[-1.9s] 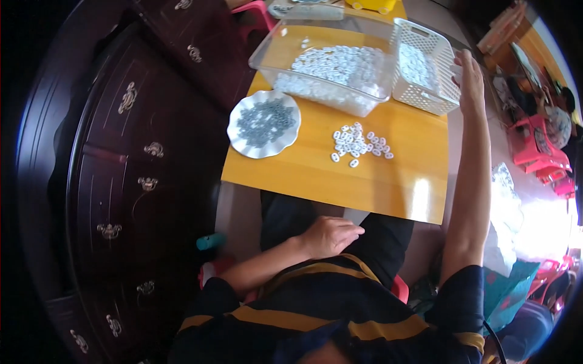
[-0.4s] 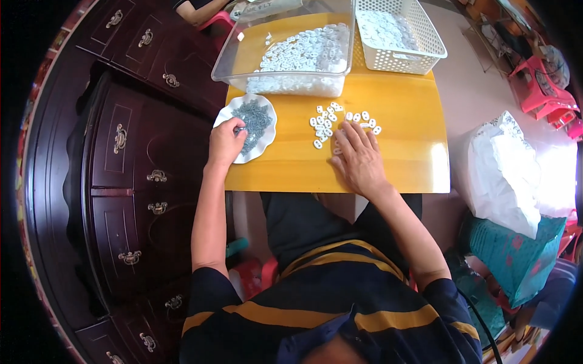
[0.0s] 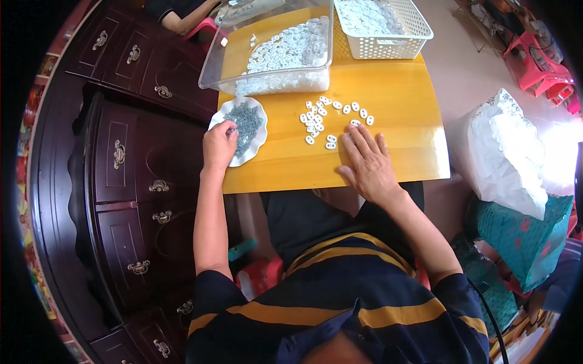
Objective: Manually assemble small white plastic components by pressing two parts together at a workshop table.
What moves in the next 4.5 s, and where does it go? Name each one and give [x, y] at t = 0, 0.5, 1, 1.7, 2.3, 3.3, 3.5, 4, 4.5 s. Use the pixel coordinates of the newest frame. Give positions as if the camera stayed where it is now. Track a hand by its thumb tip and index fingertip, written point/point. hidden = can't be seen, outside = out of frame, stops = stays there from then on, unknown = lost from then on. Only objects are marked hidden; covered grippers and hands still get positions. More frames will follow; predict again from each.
bunch of small metal springs: [230, 131] [278, 126] [338, 123] stops
left hand: [235, 132]/[234, 126] [271, 120]/[272, 116] [337, 128]/[338, 121] [296, 119]/[298, 114] [274, 137]/[275, 128] [331, 127]/[327, 125] [305, 123]/[301, 122] [235, 130]/[233, 124] [331, 139]/[329, 138]
right hand: [342, 167]/[347, 135] [350, 166]/[360, 135] [347, 167]/[352, 137] [347, 166]/[352, 137] [340, 151]/[344, 125] [356, 137]/[359, 118] [358, 137]/[360, 117] [374, 129]/[373, 114] [372, 143]/[372, 134]

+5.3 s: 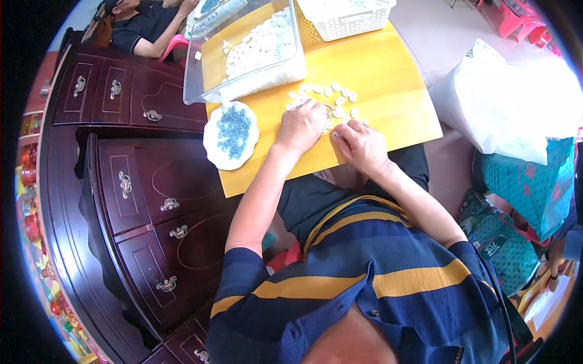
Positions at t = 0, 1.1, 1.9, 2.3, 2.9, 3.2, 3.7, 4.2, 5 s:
white two-hole plastic insert: hidden hidden hidden [353, 120] [355, 122] [348, 127] [345, 134] [349, 130] [347, 136]
left hand: [324, 114]/[320, 115] [330, 120]/[327, 121] [328, 125]/[327, 125] [329, 123]/[327, 122] [339, 125]/[335, 126] [336, 131]/[337, 128] [342, 134]/[342, 132] [340, 133]/[342, 131] [340, 134]/[336, 122]
right hand: [338, 137]/[339, 131] [345, 126]/[349, 122] [345, 123]/[349, 121] [354, 119]/[357, 119] [361, 120]/[359, 121] [353, 128]/[350, 123] [349, 139]/[346, 129] [354, 127]/[349, 126] [351, 134]/[347, 132]

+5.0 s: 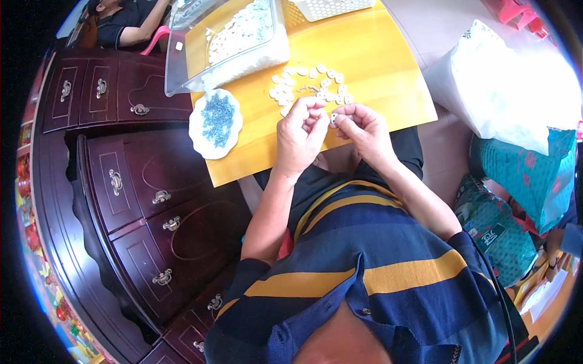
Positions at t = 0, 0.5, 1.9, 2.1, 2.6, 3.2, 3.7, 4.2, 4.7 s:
white two-hole plastic insert: [333, 119] [334, 121] [350, 111] [348, 113] [341, 121] stops
white oval plastic shell: hidden hidden [322, 124] [320, 125] [321, 123] [327, 123] [329, 122] [330, 123] [335, 125]
left hand: [326, 118]/[321, 105] [327, 120]/[325, 105] [323, 125]/[322, 116] [320, 126]/[322, 120] [321, 125]/[321, 115] [327, 130]/[326, 114] [330, 130]/[329, 114] [329, 130]/[331, 116] [333, 131]/[336, 119]
right hand: [338, 117]/[334, 115] [337, 119]/[334, 117] [355, 109]/[350, 109] [353, 111]/[348, 112] [345, 118]/[341, 119] stops

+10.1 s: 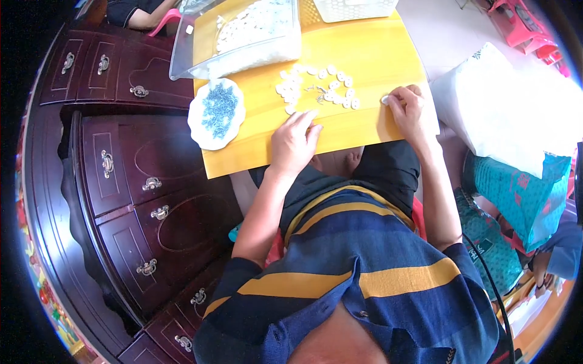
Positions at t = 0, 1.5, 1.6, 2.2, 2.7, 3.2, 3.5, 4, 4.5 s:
white two-hole plastic insert: hidden [337, 99] [338, 99] [339, 101] [340, 125] [334, 126] stops
left hand: [318, 126]/[317, 111] [331, 155]/[332, 151] [331, 154]/[332, 151] [309, 130]/[308, 126] [321, 119]/[323, 116] [323, 121]/[327, 118] stops
right hand: [391, 96]/[394, 93] [340, 102]/[343, 98] [340, 101]/[343, 98] [341, 102]/[344, 100] [344, 122]/[342, 125] [339, 122]/[337, 123] [338, 123]/[336, 124] [336, 123]/[334, 124] [333, 124]/[331, 124]

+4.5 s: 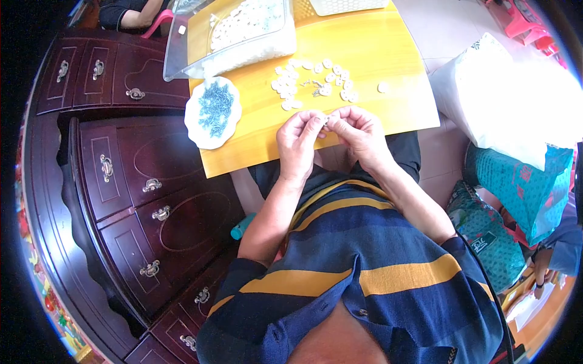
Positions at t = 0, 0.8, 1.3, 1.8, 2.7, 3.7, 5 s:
white two-hole plastic insert: [328, 121] [333, 118] [337, 114] [332, 119] [320, 129] stops
white oval plastic shell: hidden [288, 105] [292, 113] [293, 120] [307, 124] [311, 125] [315, 126]
left hand: [318, 117]/[322, 116] [296, 116]/[293, 104] [297, 118]/[296, 111] [301, 122]/[297, 119] [307, 125]/[307, 113] [310, 130]/[309, 117] [324, 140]/[320, 115]
right hand: [331, 119]/[329, 119] [338, 115]/[335, 118] [343, 109]/[340, 114] [338, 114]/[335, 119] [327, 124]/[320, 128] stops

